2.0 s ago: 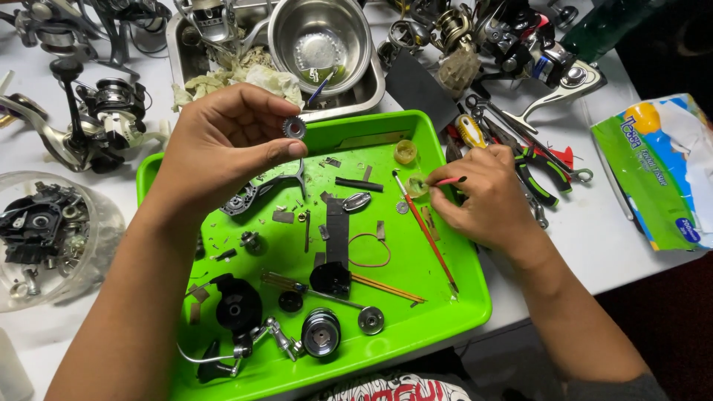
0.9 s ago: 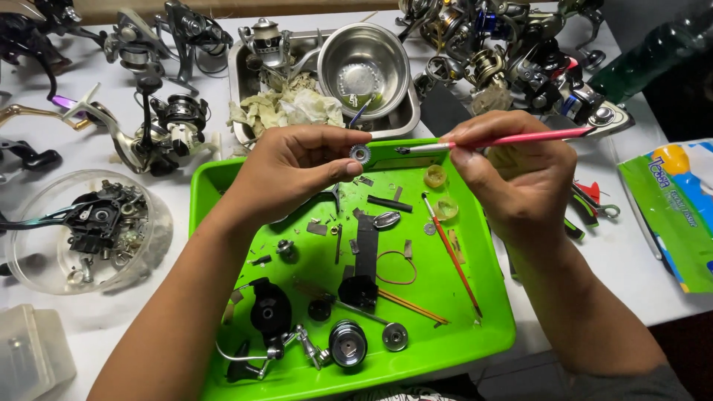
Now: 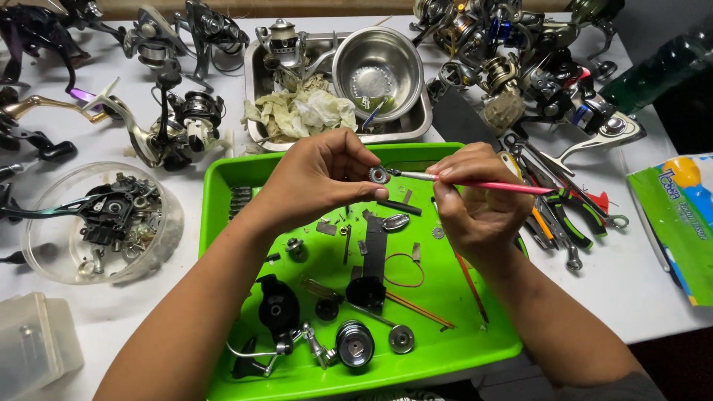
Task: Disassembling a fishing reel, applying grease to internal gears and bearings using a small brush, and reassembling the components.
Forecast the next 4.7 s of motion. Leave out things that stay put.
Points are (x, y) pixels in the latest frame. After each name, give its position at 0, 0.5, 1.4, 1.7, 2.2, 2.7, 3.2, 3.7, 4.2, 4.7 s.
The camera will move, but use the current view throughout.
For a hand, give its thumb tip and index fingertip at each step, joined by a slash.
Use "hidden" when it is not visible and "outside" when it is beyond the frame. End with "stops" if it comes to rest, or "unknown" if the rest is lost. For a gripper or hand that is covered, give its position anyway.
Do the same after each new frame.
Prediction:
pink-handled brush: (474, 183) (462, 187) (459, 192) (457, 193) (456, 194) (451, 194) (453, 192) (457, 199) (448, 203) (462, 198)
right hand: (433, 179)/(444, 184) (417, 185)/(427, 186) (414, 185)/(422, 191) (412, 185)/(418, 191) (410, 187)/(416, 194) (408, 182)/(414, 191) (415, 178)/(417, 189) (421, 186)/(423, 195) (413, 186)/(409, 196) (427, 186)/(425, 192)

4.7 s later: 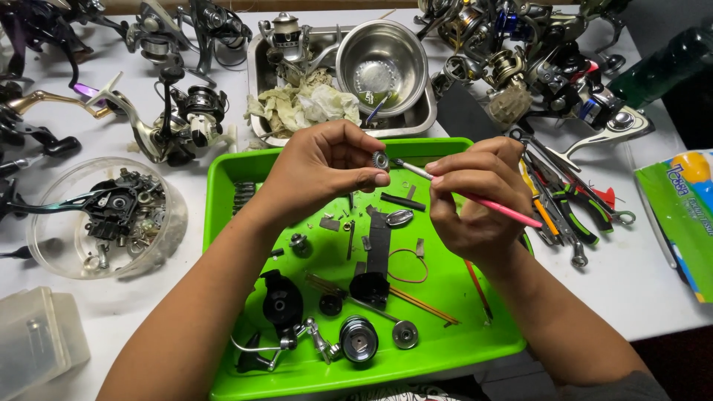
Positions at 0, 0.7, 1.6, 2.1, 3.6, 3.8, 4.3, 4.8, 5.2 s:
small silver gear: (380, 160) (379, 163) (370, 163) (368, 163) (380, 153) (380, 153) (379, 149) stops
pink-handled brush: (468, 194) (478, 173) (423, 183) (423, 187) (466, 170) (461, 170) (458, 170) (451, 185) (442, 189)
left hand: (386, 183)/(382, 150) (387, 183)/(382, 153) (372, 175)/(367, 155) (371, 176)/(368, 155) (387, 174)/(383, 139) (385, 176)/(380, 141) (384, 169)/(384, 135) (384, 168)/(381, 136) (381, 163)/(378, 133)
right hand: (433, 181)/(431, 188) (438, 167)/(445, 169) (393, 171)/(392, 172) (394, 174)/(389, 178) (428, 166)/(434, 166) (422, 166)/(428, 167) (421, 165)/(424, 166) (415, 173)/(415, 180) (413, 174)/(403, 185)

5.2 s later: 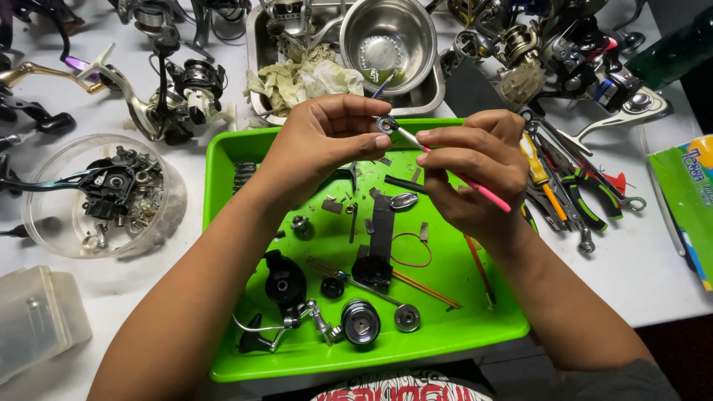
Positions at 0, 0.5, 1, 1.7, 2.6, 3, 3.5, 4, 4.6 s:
pink-handled brush: (453, 169) (458, 169) (464, 153) (467, 155) (468, 155) (473, 158) (461, 164) (466, 163) (456, 166)
left hand: (389, 142)/(386, 110) (387, 138)/(384, 107) (386, 143)/(384, 111) (387, 142)/(387, 114) (382, 131)/(388, 115) (380, 122)/(393, 111) stops
right hand: (423, 154)/(413, 165) (424, 153)/(418, 163) (428, 140)/(428, 144) (431, 145)/(433, 149) (430, 144)/(432, 146) (436, 144)/(436, 146) (426, 151)/(422, 156) (433, 147)/(429, 150) (429, 149)/(421, 159)

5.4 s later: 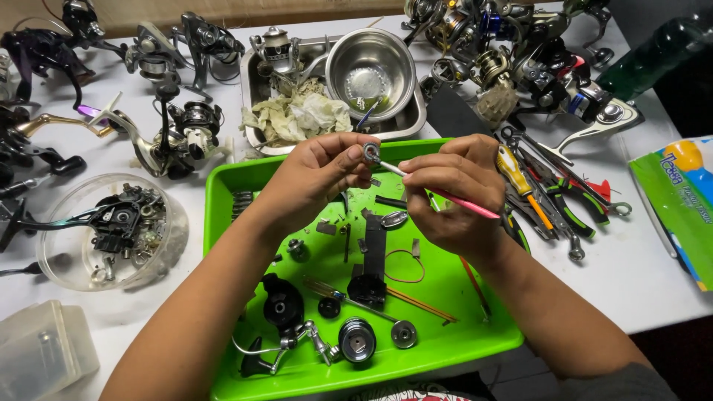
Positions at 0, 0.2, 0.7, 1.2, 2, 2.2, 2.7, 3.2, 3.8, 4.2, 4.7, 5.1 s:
small silver gear: (371, 151) (372, 153) (376, 157) (374, 156) (374, 156) (371, 153) (370, 151) (366, 148) (350, 135) (348, 134) (358, 145) (363, 156)
pink-handled brush: (437, 189) (438, 188) (441, 180) (441, 186) (445, 179) (443, 177) (438, 180) (476, 162) (477, 247) (474, 247) (457, 252) (457, 252)
left hand: (358, 151)/(375, 143) (360, 152)/(374, 145) (367, 155)/(378, 148) (364, 155)/(377, 148) (364, 153)/(377, 146) (361, 150)/(376, 144) (358, 150)/(375, 143) (352, 147)/(370, 139) (340, 136)/(357, 126) (339, 135)/(356, 124) (351, 148)/(366, 138) (357, 154)/(368, 144)
right hand: (408, 179)/(403, 186) (405, 176)/(402, 184) (408, 173)/(408, 176) (408, 180)/(406, 187) (414, 171)/(411, 175) (414, 168)/(409, 172) (407, 169)/(404, 176) (444, 154)/(440, 157) (468, 240)/(462, 233) (489, 247)/(459, 235) (431, 210)/(430, 198) (365, 170)/(362, 142)

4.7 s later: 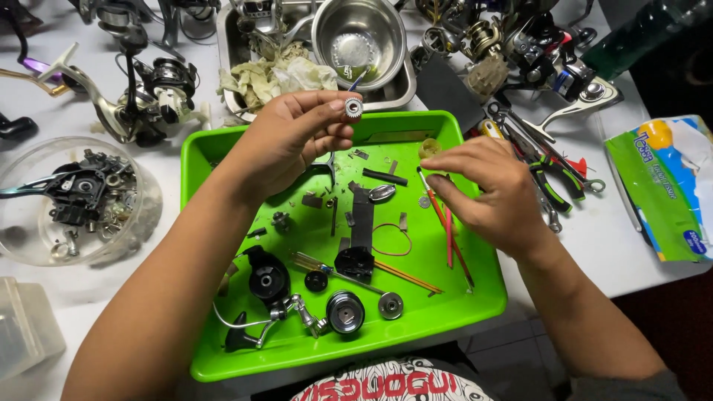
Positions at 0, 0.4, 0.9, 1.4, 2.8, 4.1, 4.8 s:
small silver gear: (353, 108) (357, 123) (368, 112) (316, 107) (360, 223) stops
black reel body housing: (299, 182) (299, 182) (299, 182) (299, 182) (352, 117) (336, 157) (320, 145)
left hand: (344, 113)/(359, 103) (349, 119)/(359, 111) (356, 117)/(360, 81) (301, 118)/(302, 70) (357, 220)/(368, 209) (327, 156)/(337, 137) (309, 145)/(323, 132)
right hand: (425, 180)/(424, 167) (359, 135)/(356, 105) (370, 131)/(364, 101) (339, 139)/(332, 112) (410, 91)/(385, 72) (450, 185)/(439, 181) (448, 199)/(438, 204)

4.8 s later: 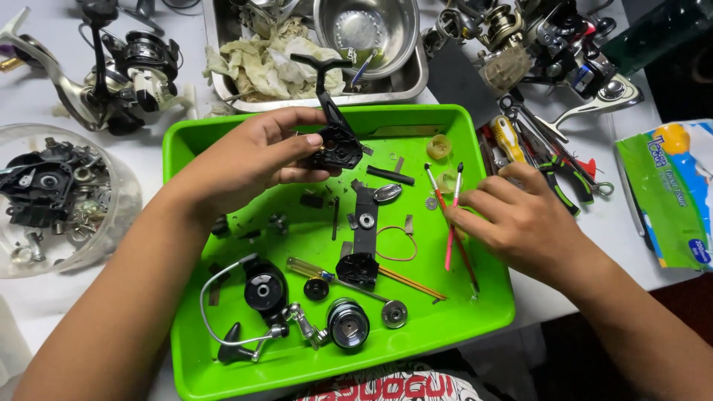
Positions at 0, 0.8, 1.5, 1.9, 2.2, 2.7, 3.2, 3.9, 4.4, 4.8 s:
pink-handled brush: (453, 217) (481, 151) (483, 149) (489, 143) (491, 140) (499, 139) (512, 130) (426, 145) (418, 158) (416, 156)
black reel body housing: (336, 148) (343, 135) (345, 137) (346, 138) (346, 137) (348, 138) (347, 135) (333, 133) stops
left hand: (318, 143)/(331, 126) (319, 143)/(325, 120) (321, 145)/(327, 119) (321, 145)/(328, 121) (321, 146)/(328, 122) (322, 145)/(329, 121) (327, 140)/(330, 117) (326, 138)/(330, 114) (331, 140)/(335, 117) (333, 144)/(345, 124)
right hand: (465, 205)/(454, 210) (467, 141)/(471, 143) (469, 140)/(469, 139) (474, 137)/(475, 131) (479, 132)/(481, 135) (483, 128)/(488, 134) (500, 121)/(495, 115) (394, 137)/(390, 129) (380, 149)/(376, 140) (377, 146)/(376, 137)

